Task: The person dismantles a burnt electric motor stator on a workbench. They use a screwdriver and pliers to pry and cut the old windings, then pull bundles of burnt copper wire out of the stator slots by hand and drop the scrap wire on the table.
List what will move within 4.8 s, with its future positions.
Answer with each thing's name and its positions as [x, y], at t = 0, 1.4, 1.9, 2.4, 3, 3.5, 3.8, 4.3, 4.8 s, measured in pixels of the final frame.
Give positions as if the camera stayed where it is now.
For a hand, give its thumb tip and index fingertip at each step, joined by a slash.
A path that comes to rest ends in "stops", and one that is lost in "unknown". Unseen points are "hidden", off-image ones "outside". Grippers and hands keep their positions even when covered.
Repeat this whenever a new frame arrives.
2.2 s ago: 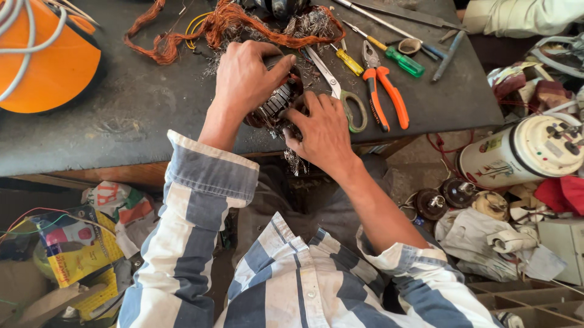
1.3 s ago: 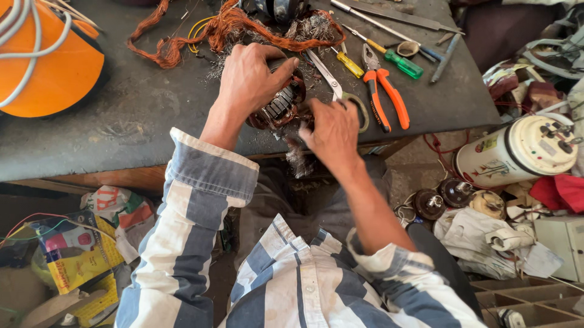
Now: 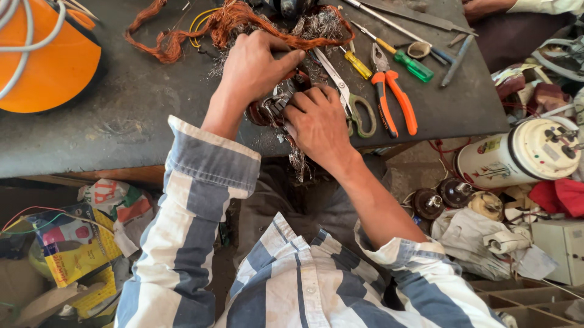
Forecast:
round motor stator with burnt windings: [278, 97] [275, 94] [283, 102] [293, 102] [288, 105] [278, 104] stops
left hand: [305, 52]/[287, 49] [302, 50]/[286, 46] [308, 69]/[291, 61] [317, 74]/[301, 63] [309, 81]/[293, 72] [282, 74]/[273, 67] [278, 80]/[268, 69] stops
right hand: [287, 125]/[289, 114] [293, 165]/[306, 150] [300, 135]/[309, 116] [315, 114]/[328, 109] [311, 151]/[307, 145] [291, 149]/[294, 138] [280, 160]/[289, 155] [286, 137]/[292, 135] [284, 135]/[292, 135]

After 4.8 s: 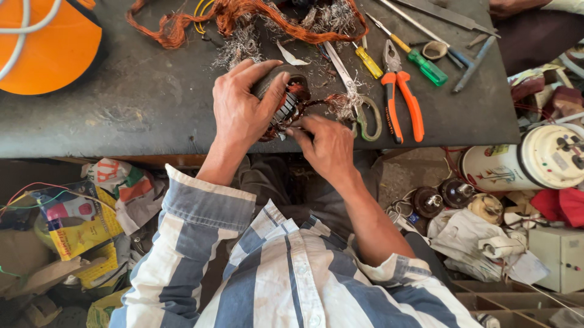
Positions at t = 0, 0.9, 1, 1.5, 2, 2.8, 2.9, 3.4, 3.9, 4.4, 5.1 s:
round motor stator with burnt windings: [281, 100] [289, 97] [288, 98] [287, 95] [288, 98] [292, 102] [291, 103] [292, 114] [290, 121] [283, 123] [300, 113]
long orange copper wire bundle: [233, 13] [233, 13] [233, 13] [233, 13] [233, 13] [233, 13] [233, 13] outside outside outside outside
tangle of grey wire scraps: [239, 46] [239, 46] [239, 46] [239, 46] [239, 46] hidden hidden hidden [218, 4] [245, 15] [208, 29]
left hand: [285, 75]/[278, 63] [301, 65]/[289, 59] [298, 60]/[286, 56] [286, 51]/[283, 28] [320, 62]/[285, 53] [290, 34]/[282, 7] [298, 25]/outside outside outside [278, 27]/outside [287, 78]/[289, 41]
right hand: [288, 129]/[296, 129] [265, 180]/[277, 181] [272, 181]/[280, 178] [289, 165]/[300, 129] [313, 142]/[319, 116] [283, 145]/[316, 111] [283, 144]/[316, 116] [283, 149]/[313, 116] [283, 149]/[310, 116] [287, 147]/[307, 124] [291, 157]/[326, 93]

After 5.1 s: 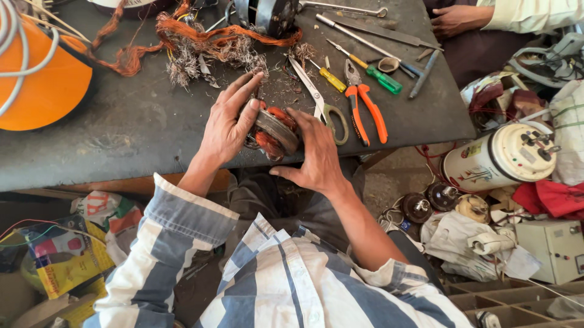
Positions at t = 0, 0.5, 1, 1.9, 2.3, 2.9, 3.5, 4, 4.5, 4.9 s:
round motor stator with burnt windings: [274, 131] [252, 121] [255, 115] [258, 114] [259, 118] stops
orange-handled pliers: [360, 97] [360, 97] [360, 97] [360, 97] [360, 97] [358, 96] [367, 96] [305, 176] [275, 153] [275, 153]
left hand: [258, 101]/[258, 70] [228, 100]/[220, 60] [249, 96]/[231, 64] [257, 96]/[241, 60] [264, 106]/[238, 54] [262, 108]/[238, 62] [266, 104]/[241, 62] [266, 107]/[239, 60] stops
right hand: [270, 172]/[295, 111] [277, 141]/[255, 85] [272, 121]/[264, 75] [276, 128]/[276, 77] [276, 129]/[265, 84] [356, 99]/[354, 84] [368, 118]/[382, 106] [332, 207]/[305, 189] [303, 166]/[262, 153] [295, 174]/[274, 162]

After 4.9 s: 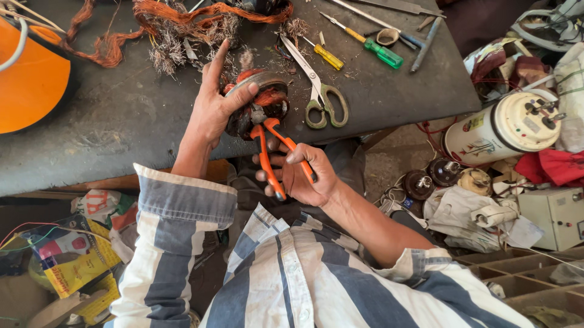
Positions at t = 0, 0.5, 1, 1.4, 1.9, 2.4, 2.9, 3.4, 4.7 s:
orange-handled pliers: [271, 138] [278, 151] [277, 150] [280, 150] [271, 152] [272, 157] [280, 155] [279, 154] [297, 192]
left hand: [258, 89]/[225, 37] [258, 93]/[217, 39] [254, 91]/[242, 52] [255, 92]/[245, 58] [264, 101]/[247, 66] [251, 95]/[237, 67] [259, 86]/[246, 57] [262, 93]/[249, 62] [265, 92]/[244, 77]
right hand: [293, 159]/[271, 148] [290, 175]/[264, 143] [296, 177]/[265, 145] [313, 164]/[276, 156] [291, 175]/[270, 161] [284, 193]/[276, 174] [307, 179]/[277, 165] [299, 181]/[284, 170] [321, 225]/[289, 199]

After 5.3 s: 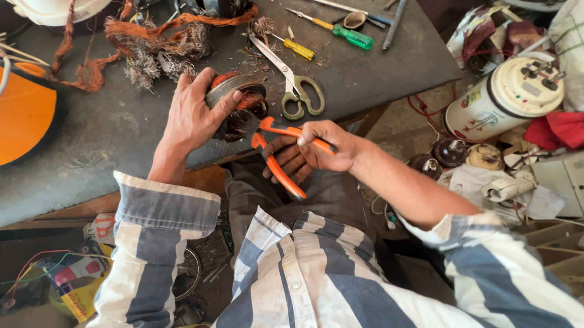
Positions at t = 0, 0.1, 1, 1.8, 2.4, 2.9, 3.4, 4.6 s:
round motor stator with burnt windings: [236, 104] [239, 104] [237, 106] [235, 103] [233, 104] [224, 108] [200, 110] [203, 118]
orange-handled pliers: [272, 140] [269, 136] [263, 144] [271, 163] [285, 185] [291, 185] [298, 201] [339, 70]
burnt wire bundle with frayed ends: hidden hidden hidden [242, 126] [238, 136] [240, 153] [244, 172] [258, 146]
left hand: [244, 94]/[223, 83] [247, 96]/[229, 83] [239, 99]/[220, 87] [234, 89]/[222, 77] [233, 97]/[222, 79] [217, 94]/[209, 77] [161, 92]/[172, 82] [170, 115]/[173, 91]
right hand: [302, 140]/[266, 154] [298, 136]/[266, 151] [290, 159]/[261, 156] [279, 194]/[277, 163] [302, 217]/[286, 209] [309, 216]/[299, 208] [323, 225]/[291, 200] [260, 172]/[259, 160]

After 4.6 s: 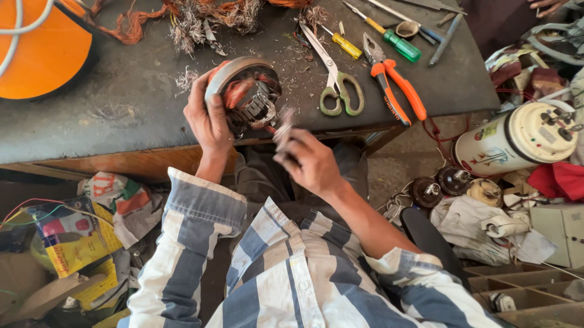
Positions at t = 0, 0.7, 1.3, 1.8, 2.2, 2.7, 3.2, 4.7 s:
round motor stator with burnt windings: [244, 94] [240, 102] [241, 103] [246, 105] [251, 106] [244, 98] [253, 93] [248, 103]
orange-handled pliers: [388, 76] [388, 76] [388, 76] [388, 76] [388, 76] [388, 76] [388, 76] [294, 169]
burnt wire bundle with frayed ends: [284, 135] [295, 147] [288, 152] [279, 169] [272, 172] [272, 166] [274, 162] hidden
left hand: [215, 84]/[218, 60] [210, 107]/[211, 79] [213, 115]/[214, 82] [224, 122]/[219, 86] [233, 119]/[225, 87] [221, 90]/[212, 85] [242, 70]/[225, 90] [221, 102]/[228, 92]
right hand: [281, 161]/[283, 148] [304, 159]/[311, 139] [282, 165]/[282, 151] [278, 164]/[273, 165] [271, 157]/[259, 160] [273, 157]/[261, 157] [274, 158]/[267, 155] [325, 200]/[291, 181]

